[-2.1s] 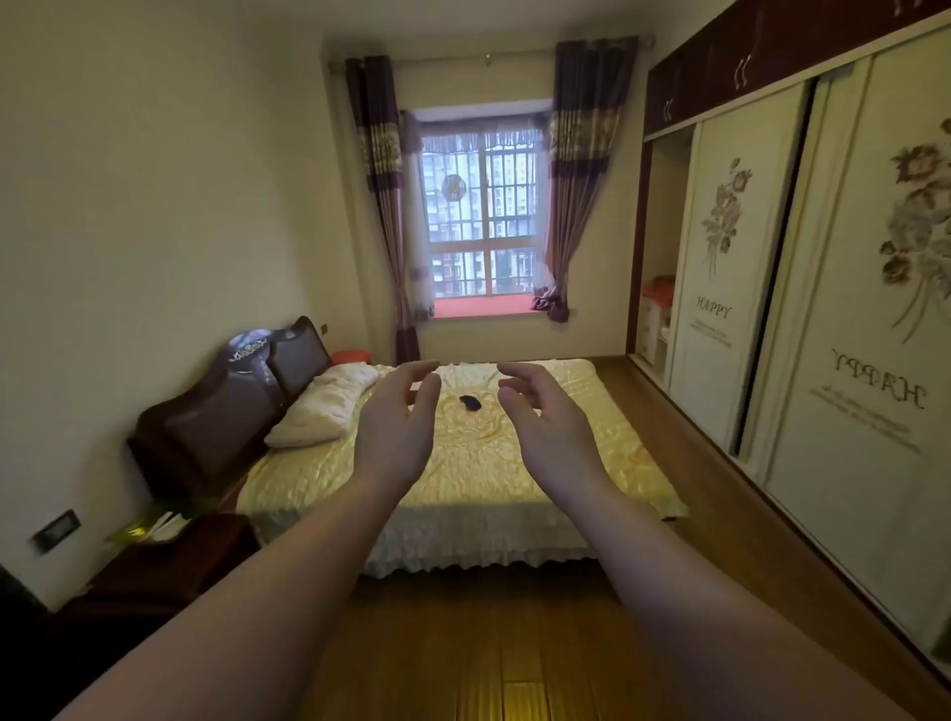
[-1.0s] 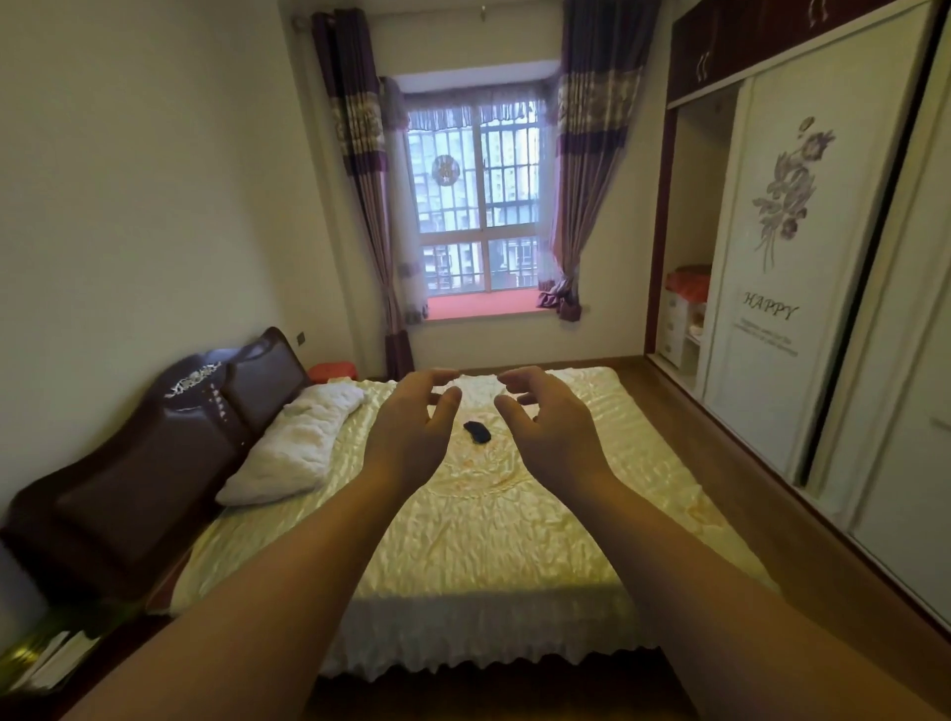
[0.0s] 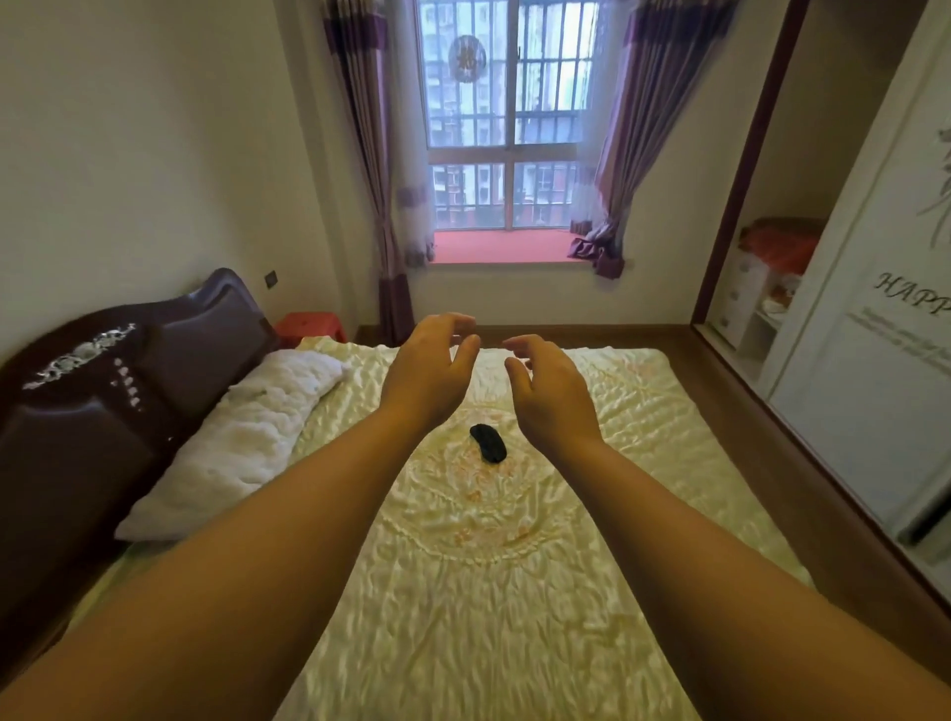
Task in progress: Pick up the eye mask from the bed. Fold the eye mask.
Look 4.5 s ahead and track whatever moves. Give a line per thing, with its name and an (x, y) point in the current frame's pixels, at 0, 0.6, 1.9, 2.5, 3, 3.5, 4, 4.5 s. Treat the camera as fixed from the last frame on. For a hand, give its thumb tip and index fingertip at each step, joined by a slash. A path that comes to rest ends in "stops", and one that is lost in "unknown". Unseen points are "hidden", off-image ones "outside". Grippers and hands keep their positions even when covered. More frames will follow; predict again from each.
light blue and black eye mask: (487, 442) (487, 442) (488, 441) (486, 431) (474, 402) (492, 395) (496, 394) (500, 398)
left hand: (472, 336)/(470, 323) (488, 325)/(486, 319) (467, 420)/(466, 416) (474, 413)/(470, 416) (472, 389)/(472, 403) (486, 367)/(493, 381) (487, 379)/(495, 377) (504, 391)/(501, 378)
right hand: (511, 354)/(506, 345) (502, 338)/(501, 332) (488, 469)/(486, 465) (486, 448)/(491, 432) (481, 418)/(483, 395) (502, 388)/(495, 380) (507, 375)/(505, 371) (509, 385)/(509, 382)

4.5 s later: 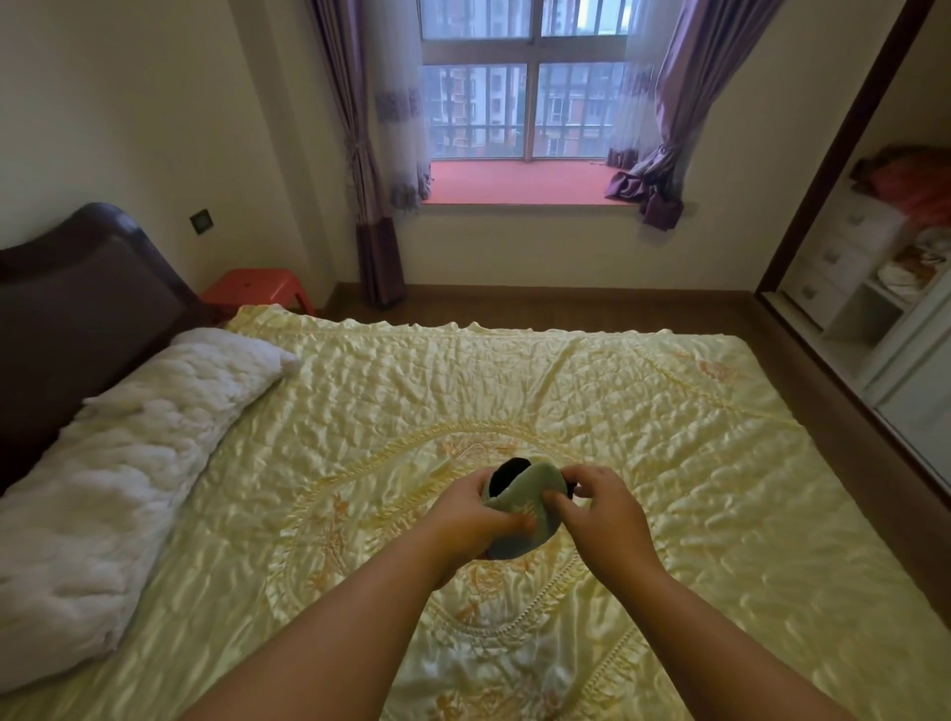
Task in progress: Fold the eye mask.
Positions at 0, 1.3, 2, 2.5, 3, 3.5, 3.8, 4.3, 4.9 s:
light blue and black eye mask: (523, 504) (500, 513) (418, 457) (260, 430) (45, 520) outside outside hidden hidden
left hand: (536, 523)/(529, 480) (491, 533)/(498, 490) (402, 444)/(400, 426) (213, 423)/(221, 372) outside outside unknown
right hand: (546, 489)/(546, 485) (519, 523)/(521, 517) (427, 491)/(418, 465) (276, 451)/(269, 464) (70, 558)/(81, 510) outside outside unknown

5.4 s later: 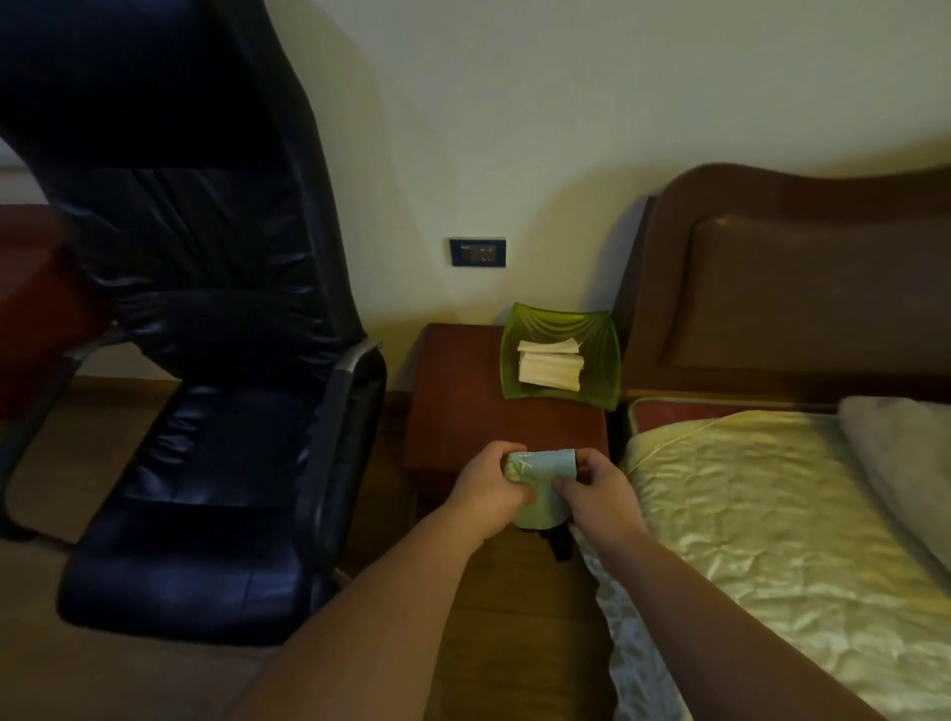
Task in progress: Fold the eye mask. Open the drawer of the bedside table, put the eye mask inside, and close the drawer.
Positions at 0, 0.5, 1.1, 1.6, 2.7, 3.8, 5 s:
light blue and black eye mask: (541, 488) (506, 516) (541, 476) (543, 468) (536, 478) (504, 510) (462, 494)
wooden bedside table drawer: hidden (491, 492) (491, 492) (496, 485) (496, 502) (497, 521) (497, 521)
left hand: (532, 489)/(526, 446) (509, 516)/(511, 480) (487, 497)/(484, 490) (506, 482)/(504, 480) (495, 535)/(499, 527) (501, 501)/(494, 496) (480, 525)/(482, 499)
right hand: (556, 476)/(553, 462) (525, 511)/(528, 497) (561, 471)/(565, 459) (557, 461)/(562, 450) (553, 472)/(556, 462) (525, 521)/(524, 505) (495, 520)/(488, 500)

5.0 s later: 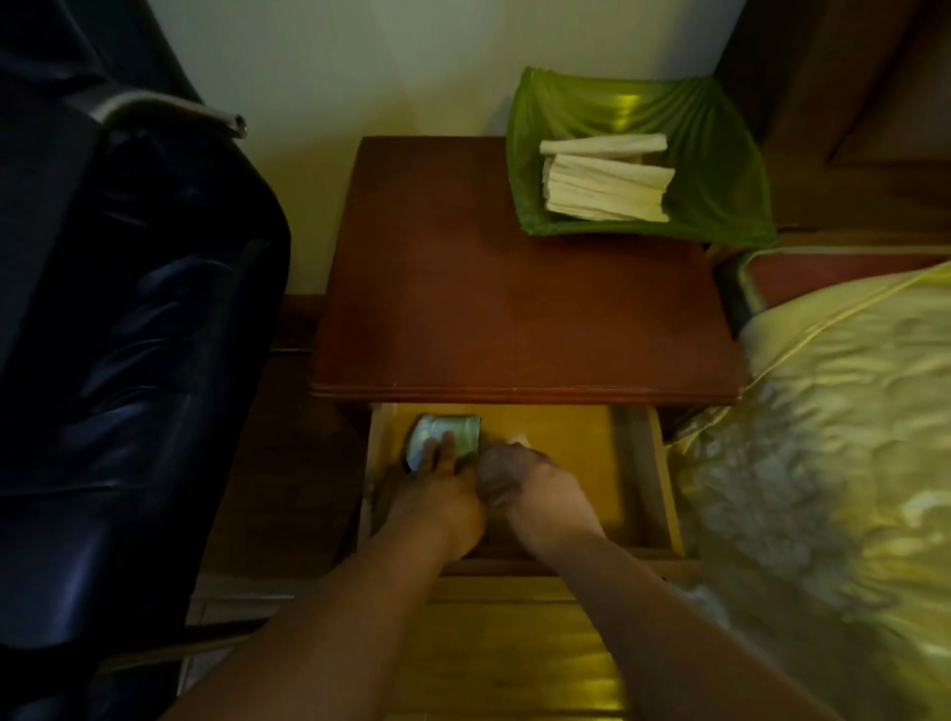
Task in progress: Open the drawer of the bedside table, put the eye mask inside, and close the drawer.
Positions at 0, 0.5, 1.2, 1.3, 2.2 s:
wooden bedside table drawer: (520, 491) (520, 491) (520, 491) (520, 491) (520, 460)
left hand: (478, 493)/(478, 446) (490, 496)/(475, 456) (326, 549)/(299, 558) (327, 560)/(332, 576) (367, 495)/(407, 504)
right hand: (510, 486)/(492, 448) (529, 494)/(529, 445) (705, 550)/(695, 557) (710, 550)/(684, 552) (710, 509)/(662, 515)

